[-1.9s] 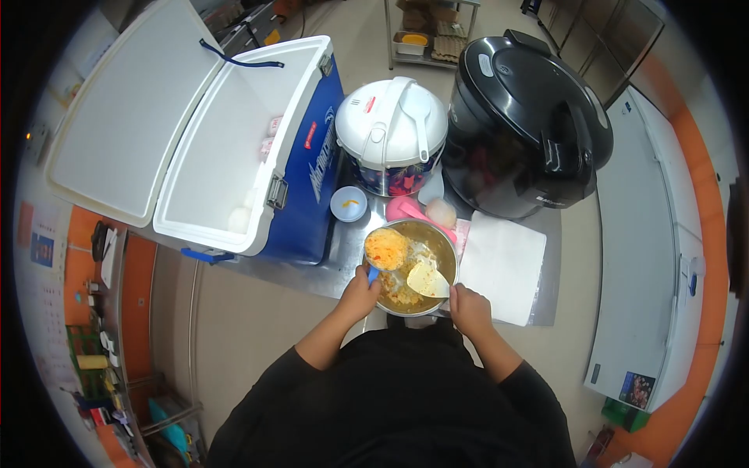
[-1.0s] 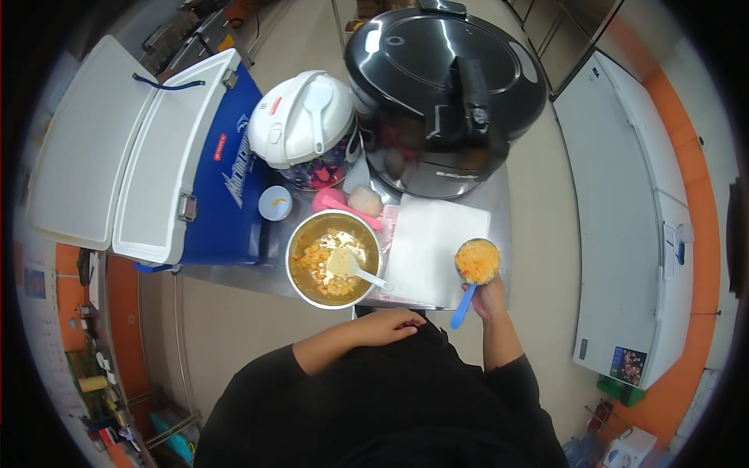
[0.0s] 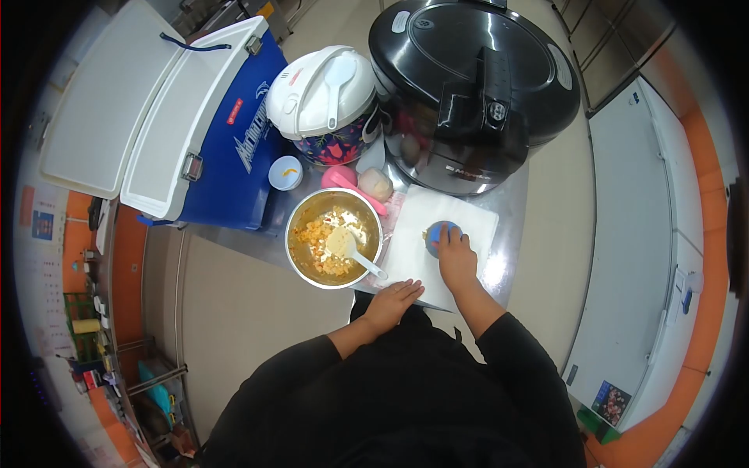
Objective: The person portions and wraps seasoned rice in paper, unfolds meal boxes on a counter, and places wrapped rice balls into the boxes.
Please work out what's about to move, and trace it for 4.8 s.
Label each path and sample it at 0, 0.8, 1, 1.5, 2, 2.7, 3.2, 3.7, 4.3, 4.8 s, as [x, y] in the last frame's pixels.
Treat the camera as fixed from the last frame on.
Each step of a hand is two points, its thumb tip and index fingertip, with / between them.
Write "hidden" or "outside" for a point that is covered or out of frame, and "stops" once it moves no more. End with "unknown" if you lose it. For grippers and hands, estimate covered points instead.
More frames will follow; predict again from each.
blue rice scoop: [441, 238] [353, 237] [319, 244] [321, 251] stops
seasoned rice ball with white wrapping paper: [433, 248] [433, 248] [433, 248] [433, 248] [433, 248] [433, 248] [433, 248] [446, 241] stops
left hand: [403, 299]/[422, 284] [396, 307]/[414, 289] [413, 306]/[421, 284] [398, 300]/[415, 287] [401, 298]/[414, 286] [401, 294]/[400, 268] [415, 299]/[424, 283] [417, 290]/[420, 283] stops
right hand: [436, 241]/[446, 223] [352, 230]/[358, 212] [317, 250]/[323, 230] [410, 275]/[420, 247] [483, 340]/[493, 341] [454, 325]/[449, 317] [467, 311]/[472, 297] [465, 303]/[469, 290] [457, 304]/[461, 294] [459, 301]/[461, 294]

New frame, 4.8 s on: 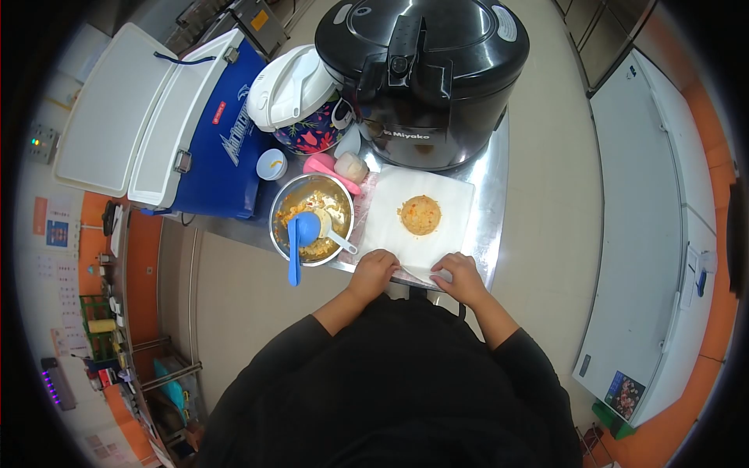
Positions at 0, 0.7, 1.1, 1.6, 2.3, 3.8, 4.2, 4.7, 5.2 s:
seasoned rice ball with white wrapping paper: [420, 216] [424, 234] [425, 232] [427, 227] [428, 225] [427, 222] stops
left hand: [396, 265]/[394, 262] [384, 279]/[394, 266] [389, 239]/[386, 232] [431, 256]/[427, 225] unknown
right hand: [436, 276]/[437, 269] [449, 288]/[448, 281] [464, 242]/[463, 239] [469, 221]/[468, 223] [464, 206]/[466, 199] [471, 217]/[476, 218] [465, 234]/[474, 232] stops

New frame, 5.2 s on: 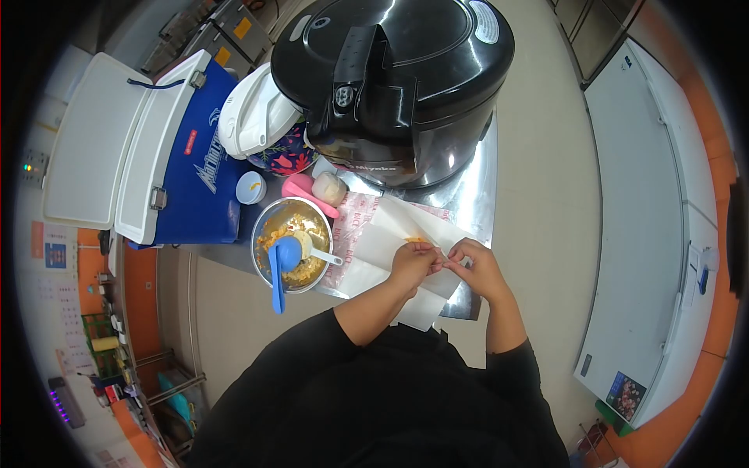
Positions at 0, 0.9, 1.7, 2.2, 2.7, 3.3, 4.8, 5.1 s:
seasoned rice ball with white wrapping paper: [413, 240] [414, 241] [428, 248] [422, 248] [423, 249] [422, 251] [404, 258] [403, 264]
left hand: [437, 245]/[431, 244] [437, 249]/[434, 245] [429, 238]/[428, 237] [415, 227]/[421, 216] [419, 230]/[422, 224] [417, 233]/[423, 228] [414, 291]/[412, 264] [390, 262]/[400, 250]
right hand: [448, 263]/[456, 256] [444, 254]/[446, 250] [451, 248]/[449, 246] [449, 245]/[450, 245] [450, 245]/[450, 244] [444, 232]/[440, 232] [420, 269]/[417, 245] [419, 271]/[416, 250]

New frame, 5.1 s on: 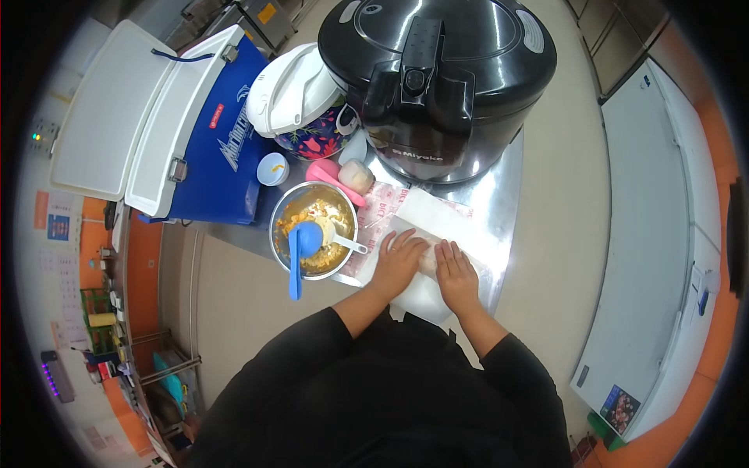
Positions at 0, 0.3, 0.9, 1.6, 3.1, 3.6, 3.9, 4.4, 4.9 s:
seasoned rice ball with white wrapping paper: [428, 257] [430, 256] [438, 249] [437, 250] [427, 254] [357, 280] [299, 326] [244, 340] [193, 324]
paper-wrapped rice ball: [356, 177] [356, 177] [356, 177] [356, 177] [356, 177] [356, 177] [355, 170] [349, 160] [236, 241]
left hand: [415, 255]/[427, 243] [404, 259]/[412, 248] [408, 241]/[409, 230] [404, 255]/[410, 248] [384, 232]/[408, 239] [317, 268]/[339, 258] [258, 319]/[275, 308] [208, 339]/[217, 330] [159, 335]/[168, 325]
right hand: [443, 266]/[442, 245] [445, 279]/[446, 266] [457, 264]/[468, 241] [445, 273]/[454, 259] [420, 253]/[423, 215] [349, 176]/[365, 164] [343, 176]/[368, 152] [335, 165]/[350, 146] [215, 217]/[220, 222]

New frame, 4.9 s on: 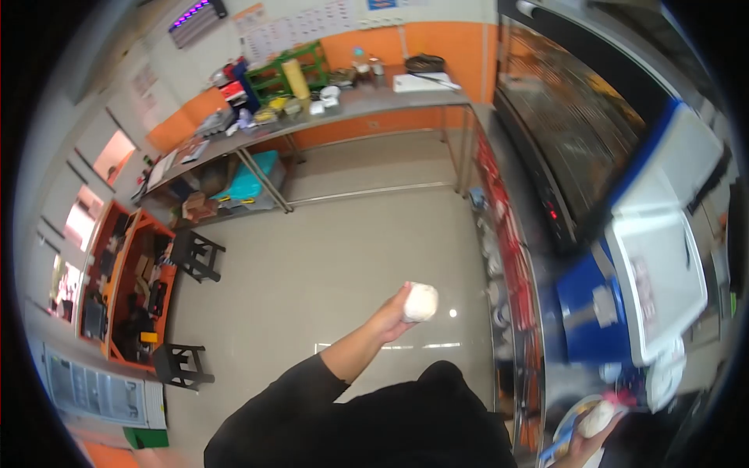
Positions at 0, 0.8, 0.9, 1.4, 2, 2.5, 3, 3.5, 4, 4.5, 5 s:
seasoned rice ball with white wrapping paper: [420, 302] [307, 190] [318, 168] [399, 100] [399, 90] [392, 92] stops
paper-wrapped rice ball: [597, 419] [405, 118] [402, 118] [419, 100] [415, 92] [408, 90] stops
left hand: [407, 279]/[425, 285] [301, 176]/[303, 185] [318, 154]/[314, 163] [397, 93]/[393, 96] [398, 89]/[397, 85] [309, 170]/[311, 168] [288, 196]/[293, 203] [295, 179]/[297, 182] [306, 102]/[314, 96] [306, 106]/[314, 101] [300, 109]/[305, 99]
right hand: [622, 409]/[610, 399] [415, 110]/[406, 115] [413, 109]/[404, 114] [427, 93]/[426, 100] [424, 89]/[428, 93] [411, 193]/[414, 200] [391, 215]/[387, 224] [380, 189]/[377, 199] [393, 236]/[390, 247] [382, 231]/[379, 242] [379, 236]/[375, 245]

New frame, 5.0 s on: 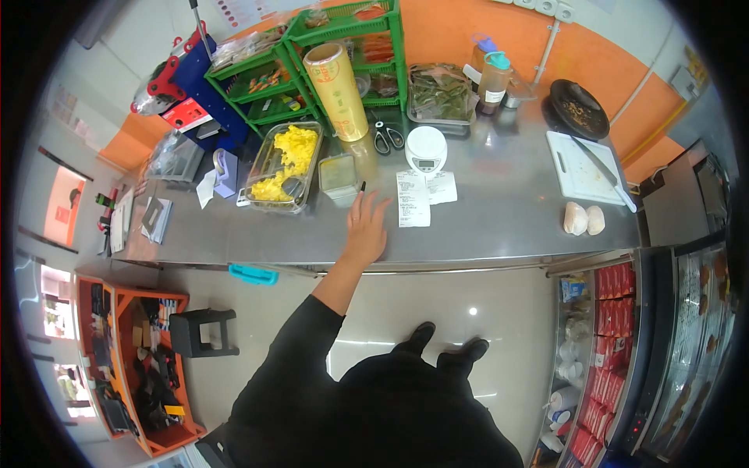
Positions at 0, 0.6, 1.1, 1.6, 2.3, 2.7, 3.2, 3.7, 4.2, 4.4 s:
left hand: [377, 223]/[389, 197] [379, 239]/[385, 213] [395, 251]/[396, 220] [397, 250]/[395, 208] [398, 246]/[410, 209] [438, 403]/[452, 385] [474, 410]/[484, 400] outside outside outside
right hand: [493, 426]/[484, 426] [490, 428]/[482, 427] [485, 429]/[480, 429] [482, 428]/[479, 428] [459, 443]/[453, 442] outside outside outside outside outside

